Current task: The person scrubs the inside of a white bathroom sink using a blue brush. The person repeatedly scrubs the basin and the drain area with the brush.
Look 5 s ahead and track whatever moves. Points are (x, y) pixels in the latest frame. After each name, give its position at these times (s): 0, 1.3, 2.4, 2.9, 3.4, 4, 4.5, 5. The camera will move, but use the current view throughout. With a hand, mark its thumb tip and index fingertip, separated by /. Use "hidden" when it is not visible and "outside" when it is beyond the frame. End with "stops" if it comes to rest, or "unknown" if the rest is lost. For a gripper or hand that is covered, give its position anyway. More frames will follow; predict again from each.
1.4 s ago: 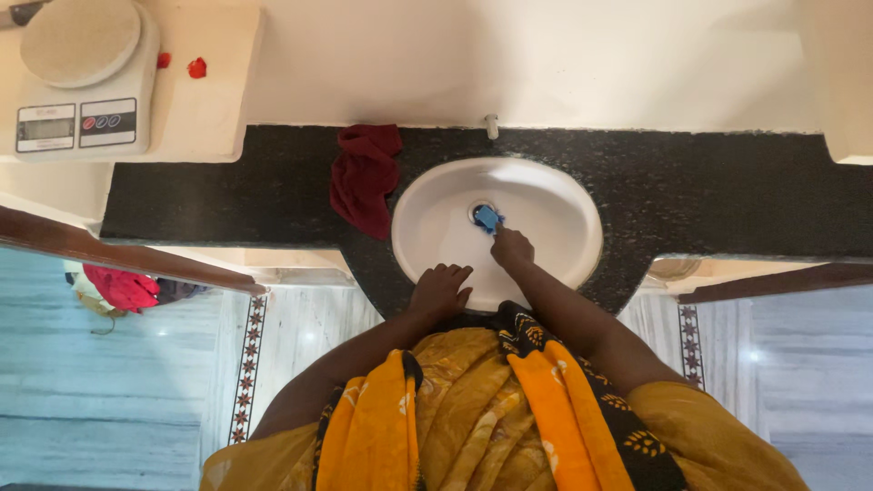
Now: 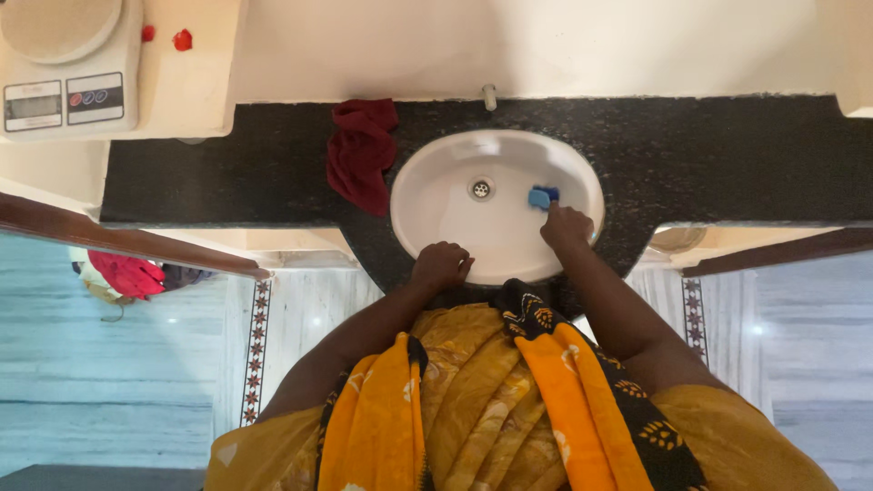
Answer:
blue scrub brush: (544, 200) (505, 225) (487, 185) (490, 184) (515, 245) (549, 171) (537, 193) (486, 252)
right hand: (554, 224)/(554, 210) (512, 238)/(519, 237) (479, 212)/(482, 193) (497, 203)/(491, 191) (536, 253)/(522, 241) (564, 206)/(554, 180) (552, 208)/(543, 195) (512, 250)/(501, 246)

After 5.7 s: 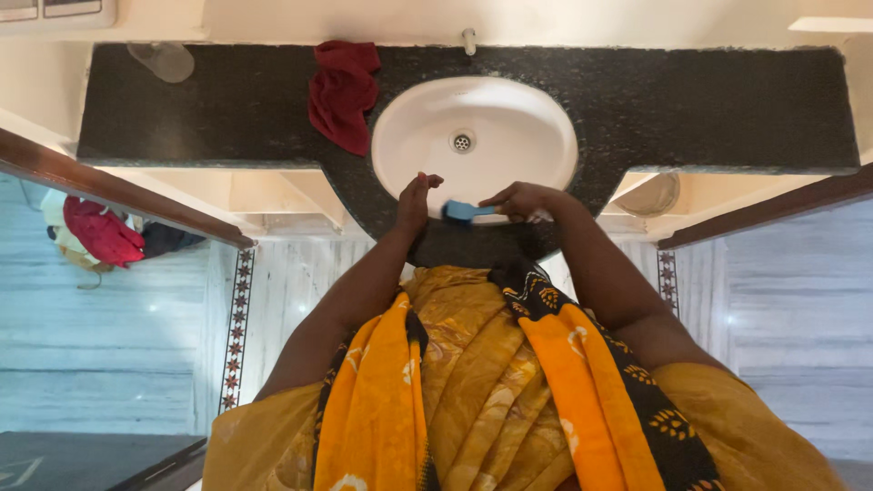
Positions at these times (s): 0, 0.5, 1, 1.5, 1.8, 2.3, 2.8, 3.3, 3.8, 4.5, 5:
blue scrub brush: (465, 211) (423, 198) (414, 136) (425, 166) (434, 163) (443, 185) (431, 169) (467, 191) (488, 170) (449, 184) (470, 193)
left hand: (423, 174)/(439, 180) (394, 172)/(404, 159) (404, 184)/(396, 165) (441, 208)/(433, 189) (443, 208)/(434, 203) (443, 210)/(433, 206) (442, 209)/(435, 203) (448, 210)/(437, 202) (448, 209)/(436, 203) (446, 208)/(439, 195) (458, 210)/(458, 206)
right hand: (503, 210)/(489, 207) (451, 205)/(440, 197) (429, 152)/(426, 143) (440, 176)/(436, 169) (449, 175)/(446, 168) (464, 192)/(460, 183) (445, 186)/(443, 171) (482, 186)/(478, 194) (497, 181)/(496, 174) (463, 203)/(456, 189) (489, 208)/(484, 201)

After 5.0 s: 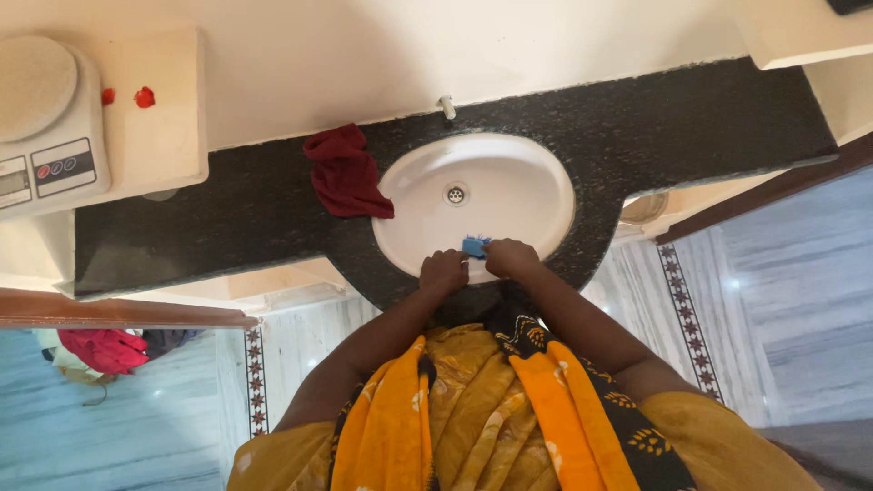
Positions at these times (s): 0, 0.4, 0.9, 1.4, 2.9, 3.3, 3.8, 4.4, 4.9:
blue scrub brush: (476, 247) (465, 251) (494, 248) (509, 228) (474, 233) (488, 222) (496, 234) (500, 230) (498, 237)
left hand: (467, 266)/(466, 261) (478, 274)/(469, 250) (480, 281)/(473, 256) (479, 279)/(472, 278) (486, 249)/(480, 251) (488, 223)/(492, 236) (491, 241)/(478, 252) (494, 242)/(478, 247) (492, 251)/(478, 253)
right hand: (497, 259)/(491, 252) (486, 263)/(483, 258) (506, 260)/(502, 255) (513, 250)/(509, 243) (492, 246)/(488, 237) (529, 244)/(525, 231) (632, 350)/(625, 349) (580, 365)/(578, 366) (578, 364)/(581, 364)

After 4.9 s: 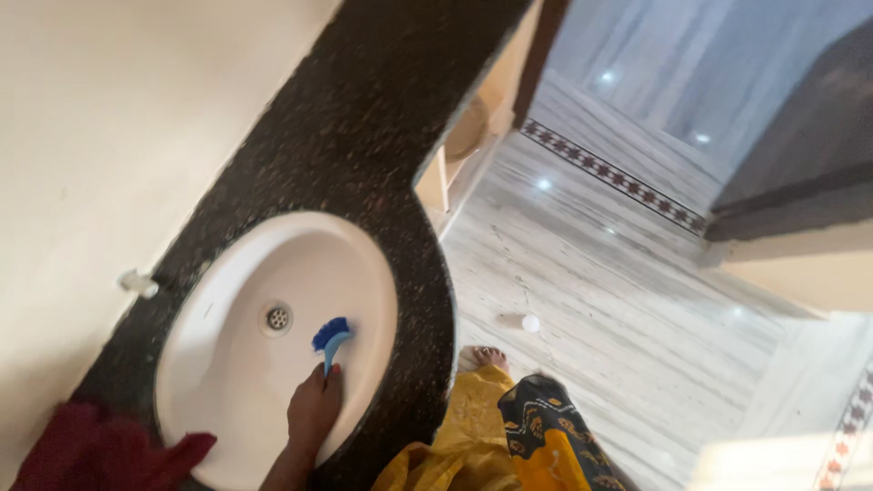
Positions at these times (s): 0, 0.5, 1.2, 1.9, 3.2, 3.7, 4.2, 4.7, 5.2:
blue scrub brush: (331, 342) (292, 363) (300, 360) (337, 344) (371, 356) (336, 282) (307, 294) (316, 309) (359, 297)
left hand: (336, 368)/(331, 373) (308, 380)/(322, 374) (324, 346)/(339, 348) (362, 380)/(359, 374) (387, 423)/(376, 420) (374, 418)/(371, 417) (365, 413)/(361, 412) (365, 408)/(364, 412) (367, 406)/(364, 404)
right hand: (515, 343)/(520, 333) (323, 413)/(312, 371) (350, 391)/(334, 367) (359, 326)/(356, 320) (393, 351)/(383, 341) (364, 298)/(361, 294) (335, 312)/(322, 296) (343, 316)/(321, 300) (387, 302)/(373, 288)

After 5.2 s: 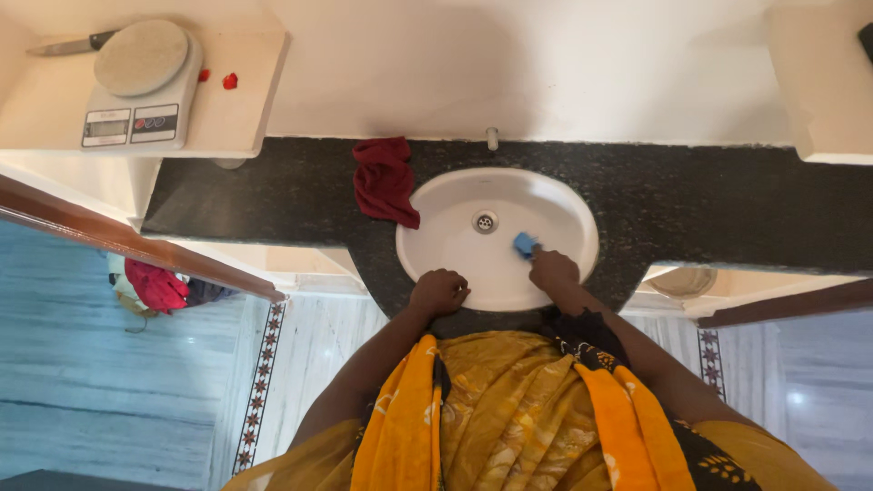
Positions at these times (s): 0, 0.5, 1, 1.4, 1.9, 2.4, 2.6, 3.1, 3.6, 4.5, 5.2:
blue scrub brush: (527, 247) (503, 277) (490, 282) (501, 275) (518, 262) (498, 273) (501, 269) (492, 272) (494, 278) (474, 236) (498, 226)
left hand: (467, 292)/(463, 291) (462, 295)/(460, 294) (462, 299)/(462, 295) (460, 298)/(461, 295) (460, 301)/(460, 296) (464, 298)/(463, 295) (468, 309)/(467, 297) (467, 318)/(471, 301) (453, 326)/(454, 308) (469, 301)/(470, 293) (476, 286)/(472, 285)
right hand: (537, 267)/(536, 253) (519, 289)/(513, 277) (519, 286)/(509, 275) (518, 284)/(513, 275) (515, 282)/(517, 279) (508, 295)/(505, 282) (512, 292)/(510, 282) (501, 296)/(500, 277) (503, 298)/(505, 282) (480, 251)/(481, 247) (494, 246)/(500, 239)

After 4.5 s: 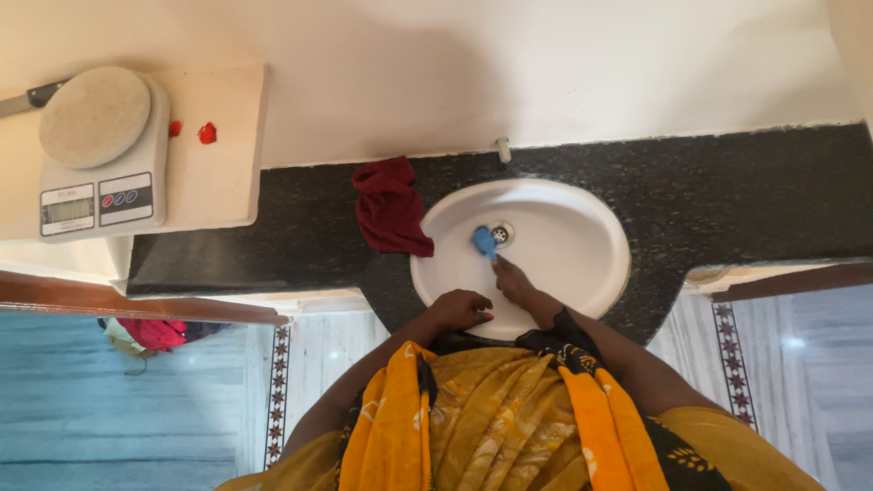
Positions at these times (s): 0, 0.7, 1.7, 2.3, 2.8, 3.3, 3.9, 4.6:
blue scrub brush: (487, 245) (511, 232) (536, 232) (473, 254) (533, 222) (509, 289) (561, 278) (506, 299)
left hand: (490, 319)/(489, 309) (495, 301)/(489, 298) (495, 301)/(489, 298) (494, 303)/(485, 301) (491, 301)/(486, 299) (486, 308)/(486, 297) (480, 309)/(479, 293) (480, 304)/(480, 295)
right hand: (495, 262)/(494, 255) (508, 254)/(514, 245) (506, 257)/(511, 241) (485, 270)/(483, 252) (543, 237)/(537, 222) (526, 301)/(521, 295) (567, 304)/(565, 291) (529, 311)/(519, 301)

